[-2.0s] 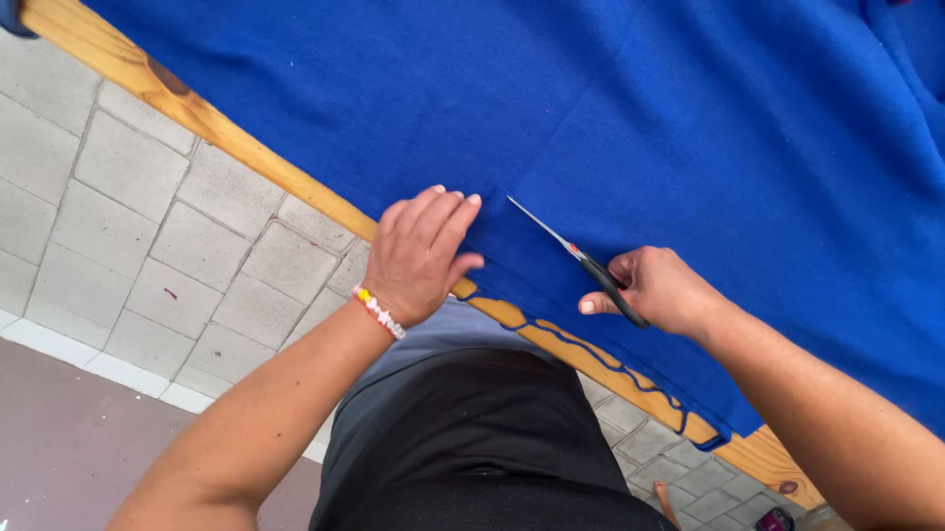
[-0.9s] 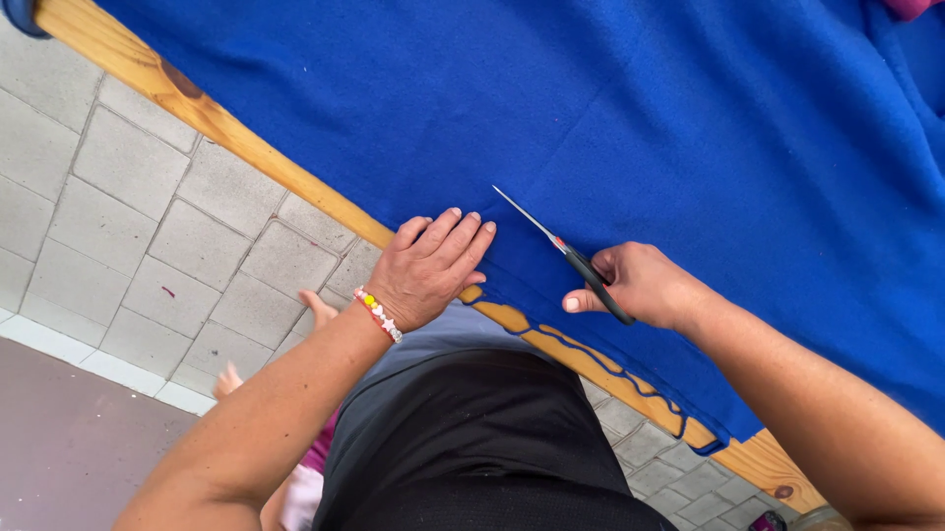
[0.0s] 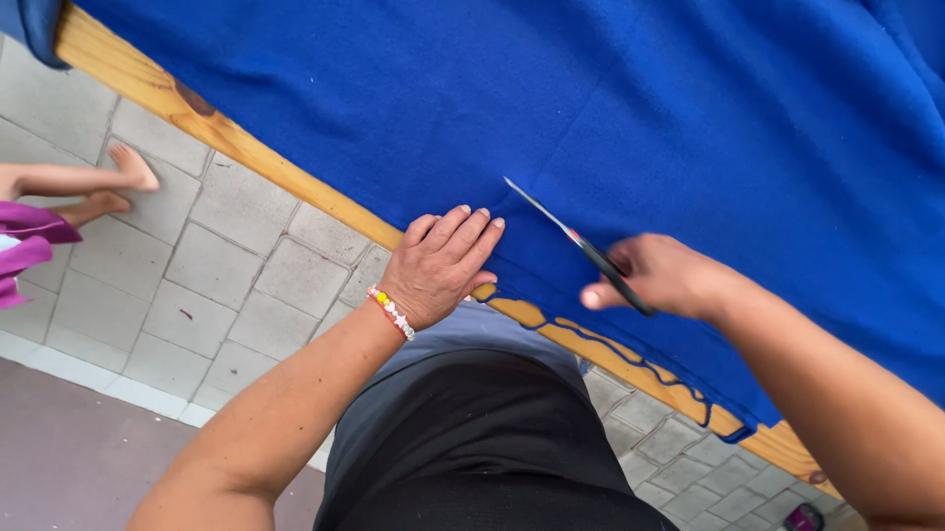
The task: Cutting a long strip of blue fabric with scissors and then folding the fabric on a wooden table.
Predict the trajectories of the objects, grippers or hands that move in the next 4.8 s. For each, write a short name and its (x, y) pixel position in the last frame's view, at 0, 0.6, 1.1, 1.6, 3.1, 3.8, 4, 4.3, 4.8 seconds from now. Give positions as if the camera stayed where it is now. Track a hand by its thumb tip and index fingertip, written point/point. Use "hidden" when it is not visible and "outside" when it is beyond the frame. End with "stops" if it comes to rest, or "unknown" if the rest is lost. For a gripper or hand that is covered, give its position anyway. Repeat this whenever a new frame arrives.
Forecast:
black and red scissors: (580, 242) (781, 475) (804, 457) (801, 443) (792, 424) (784, 414) (780, 414) (779, 415) (772, 414)
large royal blue fabric: (605, 155) (605, 155) (605, 155) (605, 155) (833, 257) (835, 242) (830, 238) (829, 236) (823, 231)
left hand: (503, 282)/(500, 225) (532, 317)/(513, 208) (743, 461)/(759, 438) (753, 455)/(763, 430) (762, 442)/(764, 420) (759, 440)/(757, 416) (763, 441)/(762, 418) (766, 442)/(763, 418) (769, 449)/(768, 423)
right hand: (586, 303)/(622, 301) (778, 525)/(835, 516) (817, 502)/(834, 487) (813, 495)/(819, 482) (803, 467)/(811, 457) (794, 454)/(816, 452) (789, 456)/(807, 451) (785, 454)/(811, 455) (775, 449)/(801, 450)

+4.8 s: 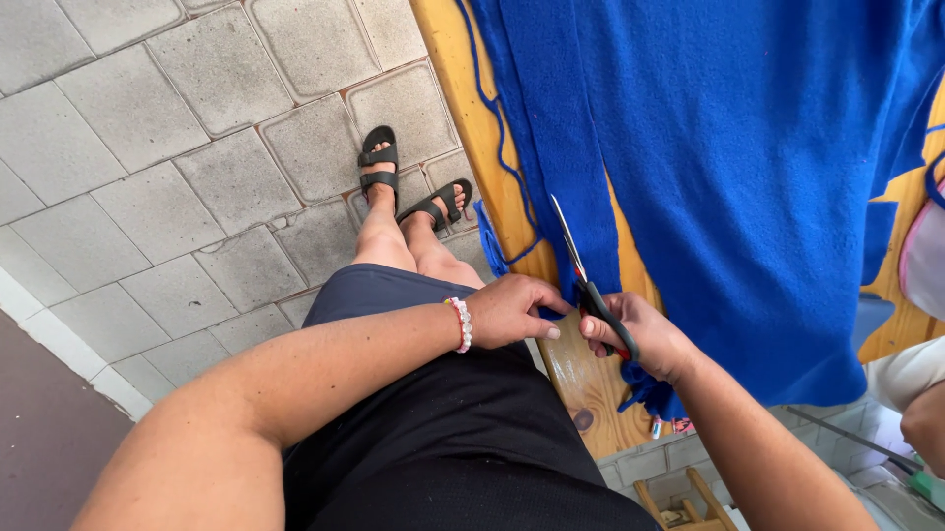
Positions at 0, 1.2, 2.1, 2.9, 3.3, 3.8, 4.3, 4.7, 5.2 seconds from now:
black and red scissors: (585, 283) (577, 242) (570, 197) (560, 157) (556, 133) (549, 119) (542, 100) (540, 80) (609, 170)
large royal blue fabric: (709, 148) (710, 104) (707, 71) (711, 54) (714, 28) (709, 6) outside outside outside
left hand: (558, 334)/(569, 312) (559, 337)/(573, 315) (554, 342)/(572, 316) (552, 342)/(573, 316) (550, 343)/(574, 317) (546, 343)/(572, 316) (548, 341)/(574, 314) (550, 343)/(578, 313) (531, 260)/(535, 261)
right hand: (569, 322)/(591, 339) (561, 279)/(583, 301) (554, 237)/(575, 263) (547, 191)/(567, 228) (540, 171)/(563, 208) (536, 157)/(559, 197) (529, 132)/(553, 178) (527, 117)/(553, 158) (592, 204)/(587, 239)

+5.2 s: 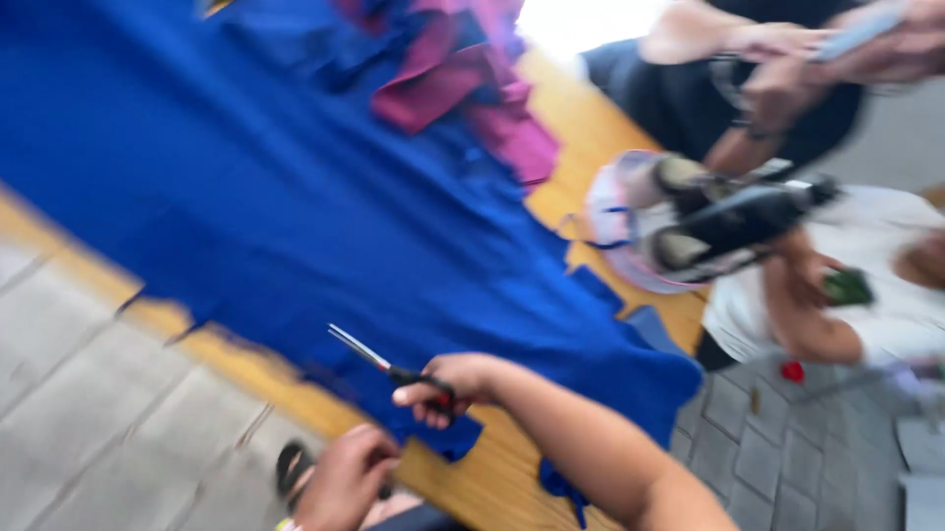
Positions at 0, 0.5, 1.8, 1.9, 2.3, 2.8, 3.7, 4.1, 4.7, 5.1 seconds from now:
black and red scissors: (393, 372) (461, 372) (320, 371) (319, 370) (314, 364) (299, 355) (269, 333) (257, 323) (243, 311) (238, 306)
large royal blue fabric: (281, 221) (296, 220) (330, 239) (323, 237) (318, 234) (301, 231) (287, 225) (289, 221) (293, 210) (293, 206)
left hand: (394, 460)/(397, 458) (367, 418)/(379, 406) (272, 369)/(268, 370) (272, 367)/(268, 370) (273, 367)/(269, 369) (266, 366)/(263, 372) (262, 364)/(262, 376) (268, 363)/(265, 378) (275, 370)/(278, 375) (280, 372)/(284, 376)
right hand: (394, 397)/(418, 417) (454, 412)/(466, 419) (314, 411)/(348, 417) (314, 407)/(346, 412) (313, 400)/(347, 406) (300, 385)/(335, 396) (273, 358)/(311, 373) (256, 349)/(294, 363) (241, 336)/(281, 352) (236, 333)/(272, 345)

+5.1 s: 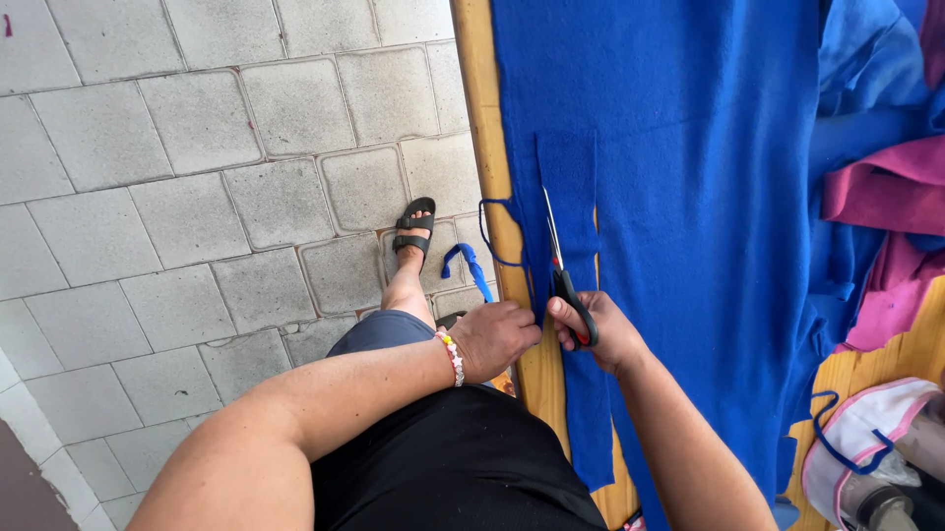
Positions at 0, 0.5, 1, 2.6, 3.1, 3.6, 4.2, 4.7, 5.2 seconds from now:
black and red scissors: (560, 270) (560, 250) (557, 230) (645, 347) outside (780, 458) (776, 437) stops
large royal blue fabric: (679, 221) (681, 215) (684, 212) (677, 223) (717, 336) (689, 282) (664, 231) (690, 318) (683, 321)
left hand: (536, 340)/(531, 339) (532, 344)/(531, 342) (530, 345)/(530, 343) (533, 307)/(533, 304) (665, 145)/(700, 142) unknown
right hand: (544, 297)/(557, 327) (543, 283)/(556, 312) (541, 261)/(550, 292) (608, 372)/(604, 384) (684, 529)/outside (736, 473)/(763, 478) (647, 482)/outside outside outside

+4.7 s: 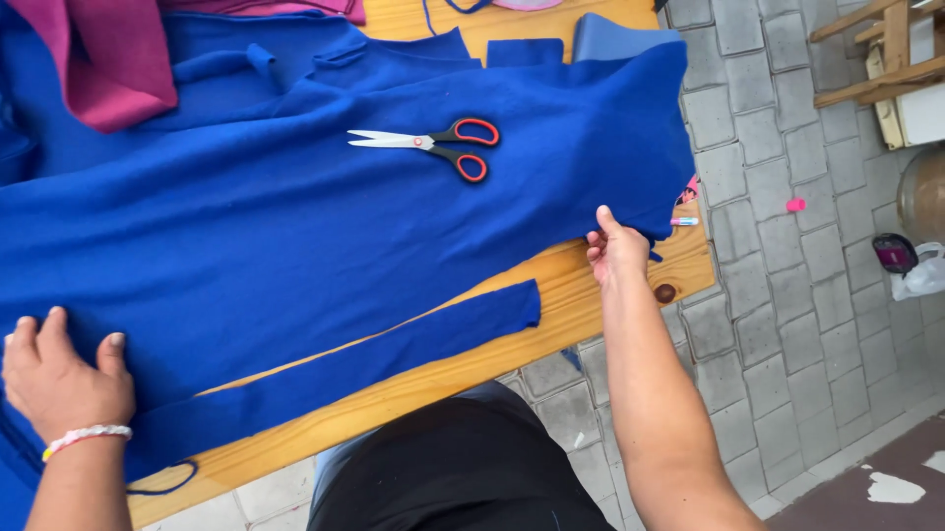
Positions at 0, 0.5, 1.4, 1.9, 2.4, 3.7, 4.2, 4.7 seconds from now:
large royal blue fabric: (325, 243) (336, 251) (268, 282) (336, 242) (335, 224) outside (76, 401) (99, 390)
left hand: (117, 336)/(53, 307) (95, 331)/(90, 335) (178, 300)/(186, 297) (451, 213)/(447, 203) (39, 378)/outside outside outside outside
right hand: (599, 206)/(608, 222) (655, 188)/(677, 184) (538, 264)/(538, 247) (465, 338)/(439, 279) (535, 264)/(525, 236) unknown

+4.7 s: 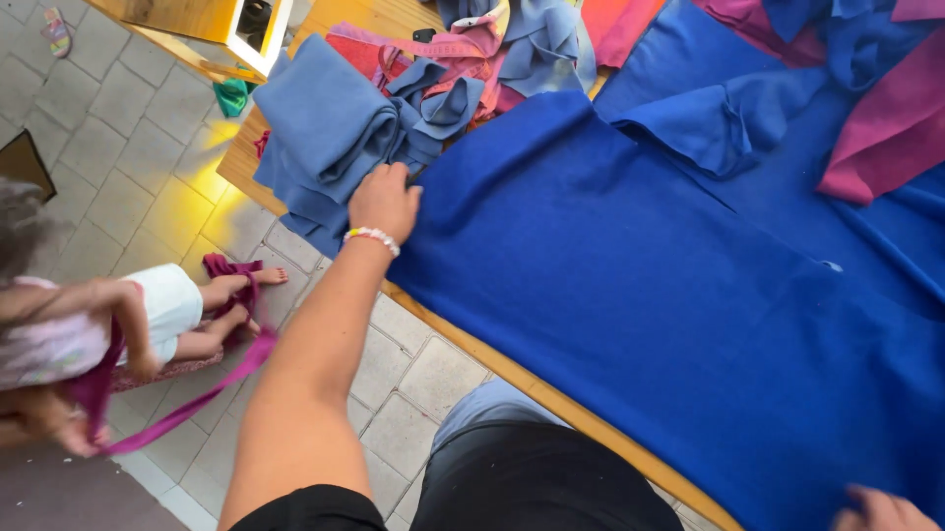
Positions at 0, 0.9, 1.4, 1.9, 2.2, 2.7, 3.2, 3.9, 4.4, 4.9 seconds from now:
large royal blue fabric: (679, 317) (643, 241) (643, 241) (643, 241) (643, 241) (698, 277) (674, 279) (673, 279) (673, 279) (638, 273)
folded gray-blue fabric: (332, 125) (326, 110) (354, 30) (376, 4) (358, 54) stops
pink measuring tape: (428, 52) (428, 52) (428, 52) (428, 52) (432, 118) (371, 131) stops
dark magenta fabric scrap: (505, 100) (505, 100) (505, 100) (505, 100) (505, 100) (505, 100) (505, 100) (526, 110) (530, 90) (535, 66)
left hand: (417, 193)/(404, 183) (410, 190)/(347, 122) (394, 109)/(379, 41) (419, 85)/(405, 18) (445, 172)/(470, 157) (485, 291)/(487, 250) (417, 183)/(402, 173) (506, 110)/(511, 116) (530, 64)/(531, 68) (494, 240)/(503, 213)
right hand: (837, 490)/(838, 458) (701, 377)/(698, 358) unknown

